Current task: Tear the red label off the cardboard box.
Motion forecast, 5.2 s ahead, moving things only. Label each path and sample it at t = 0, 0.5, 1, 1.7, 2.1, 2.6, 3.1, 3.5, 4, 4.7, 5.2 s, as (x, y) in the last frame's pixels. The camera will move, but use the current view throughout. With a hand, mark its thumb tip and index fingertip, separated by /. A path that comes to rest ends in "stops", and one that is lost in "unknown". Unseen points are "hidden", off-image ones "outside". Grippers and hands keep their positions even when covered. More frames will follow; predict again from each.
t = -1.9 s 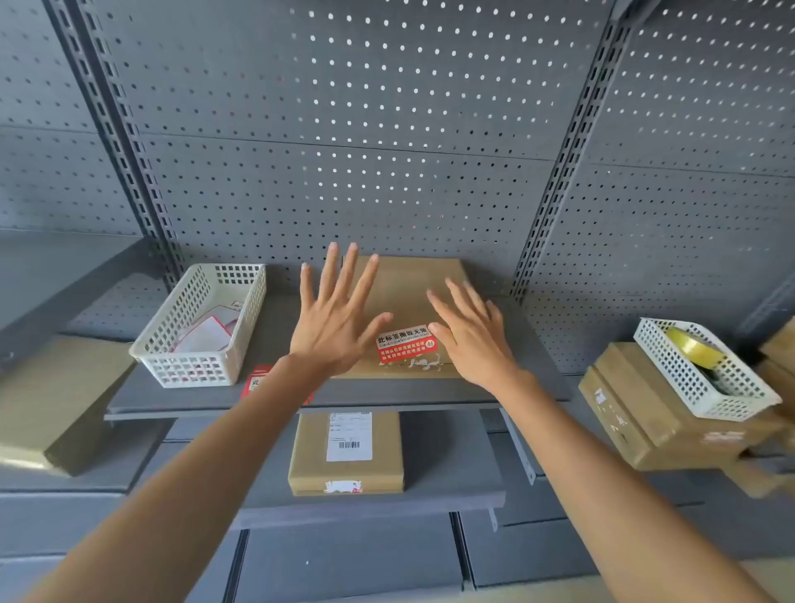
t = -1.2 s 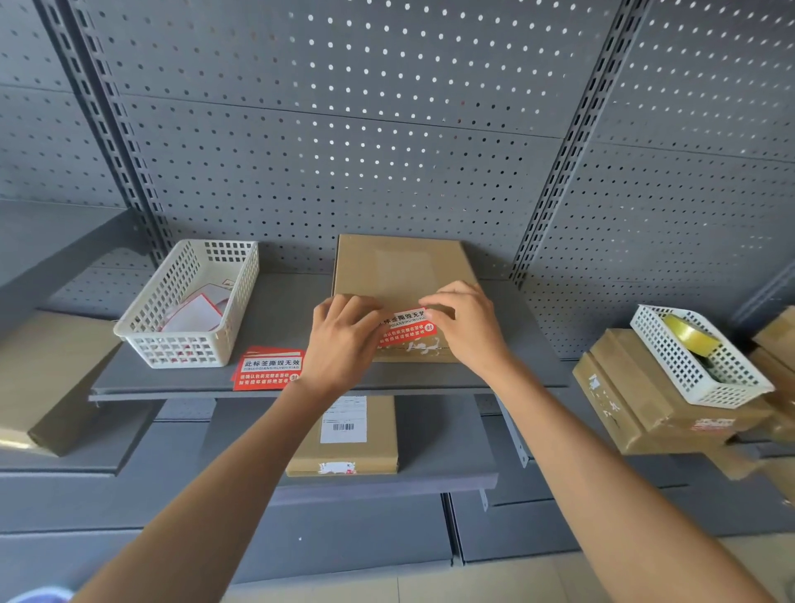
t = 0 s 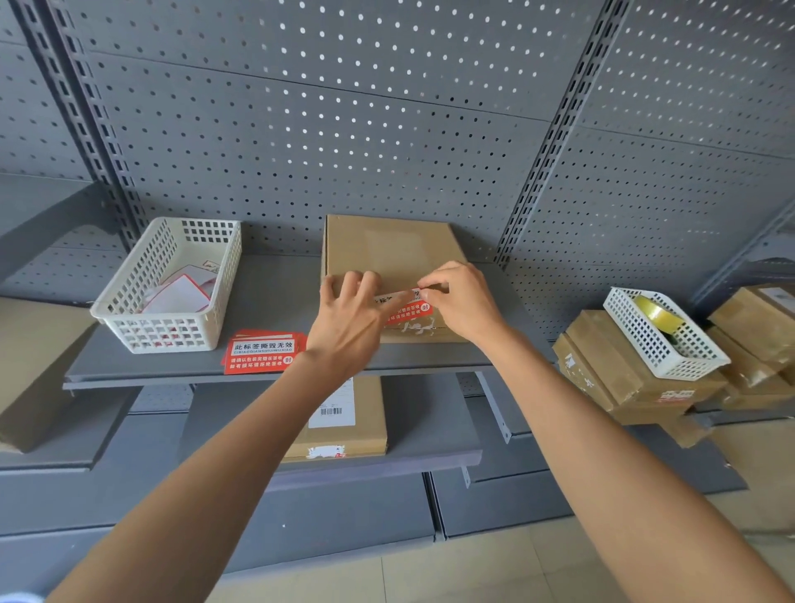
left hand: (360, 324)/(407, 289) (363, 323)/(408, 283) (365, 318)/(409, 280) (400, 284)/(403, 288) (399, 278)/(407, 289) (401, 277)/(406, 285) (400, 279)/(406, 288) (386, 285)/(390, 277) (389, 283)/(390, 290) stops
right hand: (422, 292)/(418, 286) (421, 295)/(417, 288) (424, 293)/(417, 288) (428, 280)/(417, 289) (428, 279)/(417, 287) (419, 291)/(419, 293) (415, 288)/(420, 282) (415, 288)/(414, 291) (415, 285)/(412, 289) (395, 294)/(398, 290) (396, 292)/(400, 290)

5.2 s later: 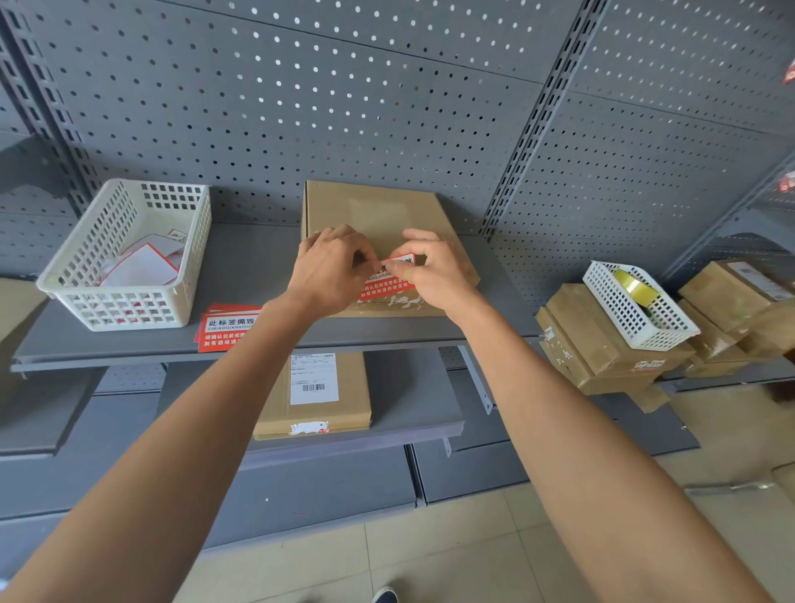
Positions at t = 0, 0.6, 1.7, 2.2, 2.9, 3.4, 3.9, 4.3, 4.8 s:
left hand: (375, 258)/(373, 260) (368, 274)/(359, 271) (359, 276)/(352, 264) (352, 279)/(353, 278) (369, 281)/(356, 270) (369, 284)/(361, 278) (365, 281)/(359, 271) (382, 274)/(377, 262) (380, 273)/(379, 261)
right hand: (383, 263)/(386, 262) (380, 264)/(382, 261) (374, 274)/(371, 268) (369, 274)/(370, 268) (368, 276)/(370, 271) (373, 279)/(372, 273) (394, 277)/(388, 268) (390, 278)/(386, 272) (390, 287)/(389, 267)

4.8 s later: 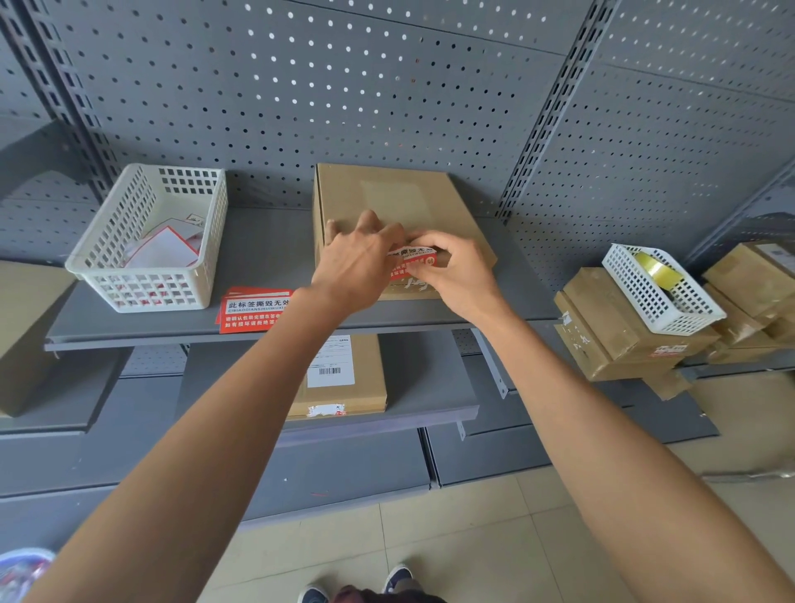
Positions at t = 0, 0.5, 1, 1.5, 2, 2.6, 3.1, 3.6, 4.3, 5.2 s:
left hand: (397, 255)/(396, 243) (397, 255)/(391, 244) (422, 252)/(415, 240) (418, 250)/(414, 245) (421, 248)/(414, 244) (421, 248)/(415, 245) (401, 254)/(402, 240) (391, 256)/(384, 256) stops
right hand: (407, 269)/(406, 248) (433, 261)/(434, 261) (435, 258)/(434, 262) (437, 257)/(436, 260) (421, 263)/(428, 249) (425, 262)/(426, 261) (428, 262)/(431, 262) (424, 262)/(430, 260) (406, 259)/(409, 251) (407, 260)/(410, 255)

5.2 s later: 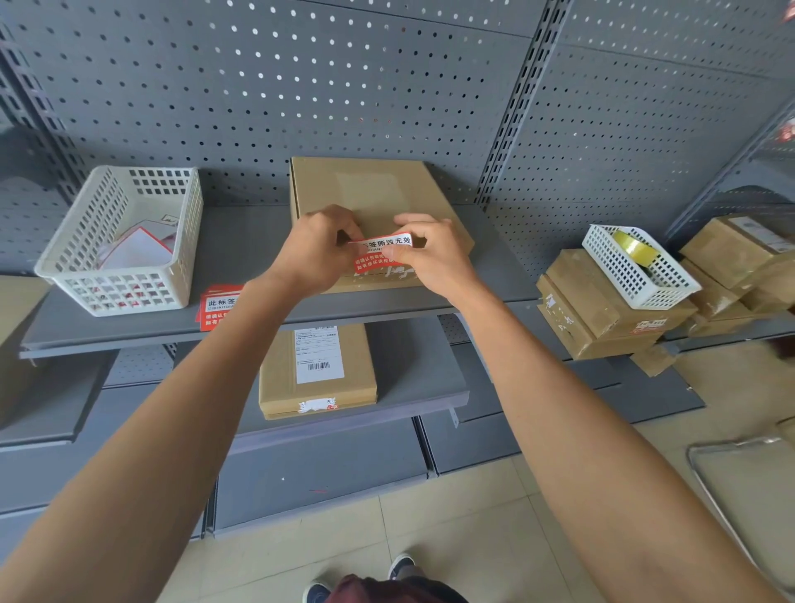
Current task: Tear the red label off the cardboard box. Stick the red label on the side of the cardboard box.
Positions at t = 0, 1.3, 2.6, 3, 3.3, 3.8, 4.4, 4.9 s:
red and white label: (379, 252) (379, 256) (390, 233) (387, 228) (394, 239) (394, 272) (394, 283) (408, 241)
large flat cardboard box: (374, 216) (374, 216) (374, 216) (374, 216) (374, 216) (374, 216) (374, 216) (393, 196)
left hand: (364, 245)/(357, 244) (357, 264)/(354, 253) (364, 230)/(358, 233) (362, 226)/(356, 229) (371, 237)/(365, 238) (367, 263)/(362, 268) (370, 278)/(368, 279) (381, 232)/(381, 241)
right hand: (385, 248)/(388, 243) (386, 258)/(387, 248) (405, 232)/(400, 221) (434, 231)/(431, 220) (423, 253)/(426, 246) (425, 274)/(420, 274) (419, 280)/(416, 279) (431, 240)/(431, 241)

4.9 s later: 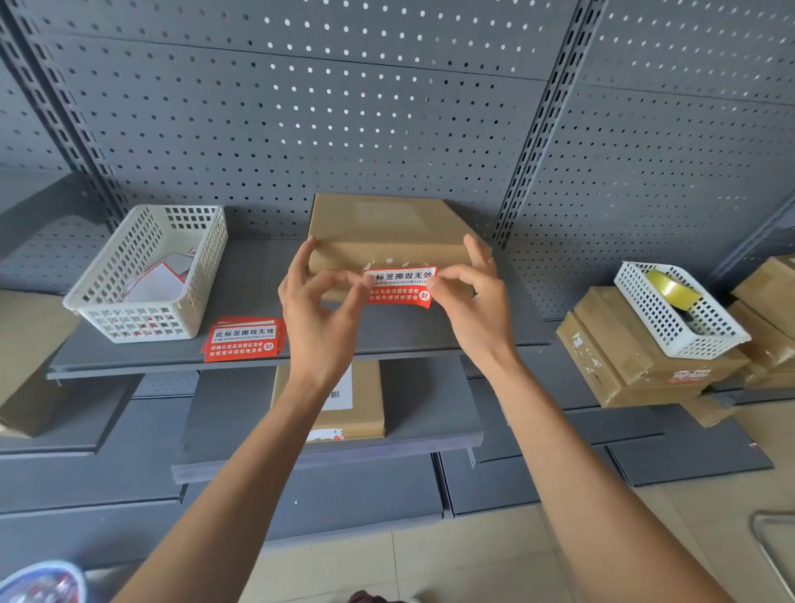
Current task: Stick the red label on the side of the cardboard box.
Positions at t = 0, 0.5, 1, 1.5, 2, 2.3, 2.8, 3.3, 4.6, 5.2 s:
red and white label: (400, 286) (404, 241) (404, 221) (403, 222) (404, 222) (403, 223) (405, 218) stops
large flat cardboard box: (391, 240) (399, 227) (396, 219) (395, 222) (395, 223) (396, 224) (394, 221) stops
left hand: (371, 278)/(370, 287) (374, 220)/(376, 240) (375, 202)/(375, 224) (375, 202)/(373, 225) (373, 202)/(372, 226) (375, 202)/(372, 226) (373, 198)/(365, 213) (391, 186)/(363, 207) (388, 183)/(364, 192) (370, 196)/(362, 193)
right hand: (426, 284)/(424, 286) (434, 228)/(431, 245) (436, 201)/(437, 227) (433, 204)/(438, 228) (434, 202)/(440, 228) (432, 203)/(444, 229) (442, 200)/(454, 177) (401, 185)/(442, 179) (416, 182)/(438, 174) (440, 187)/(443, 174)

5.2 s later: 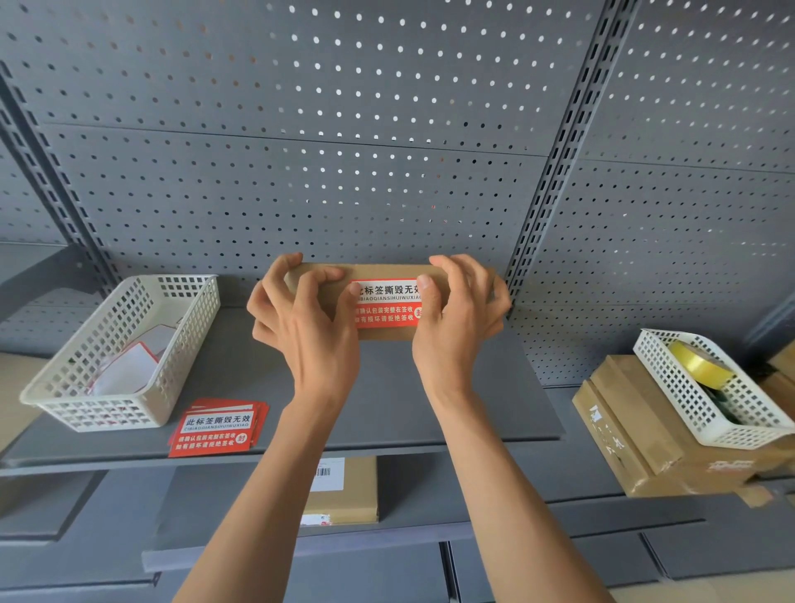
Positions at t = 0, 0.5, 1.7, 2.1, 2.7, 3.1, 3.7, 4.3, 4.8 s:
left hand: (353, 284)/(346, 280) (375, 295)/(346, 278) (383, 302)/(343, 276) (368, 304)/(342, 278) (387, 305)/(343, 277) (379, 314)/(343, 276) (356, 321)/(345, 278) (351, 269)/(338, 281) (352, 286)/(339, 275)
right hand: (430, 273)/(434, 258) (393, 285)/(431, 257) (388, 296)/(430, 255) (403, 294)/(432, 256) (396, 303)/(433, 253) (401, 305)/(433, 252) (431, 305)/(437, 257) (429, 267)/(435, 259) (424, 277)/(436, 253)

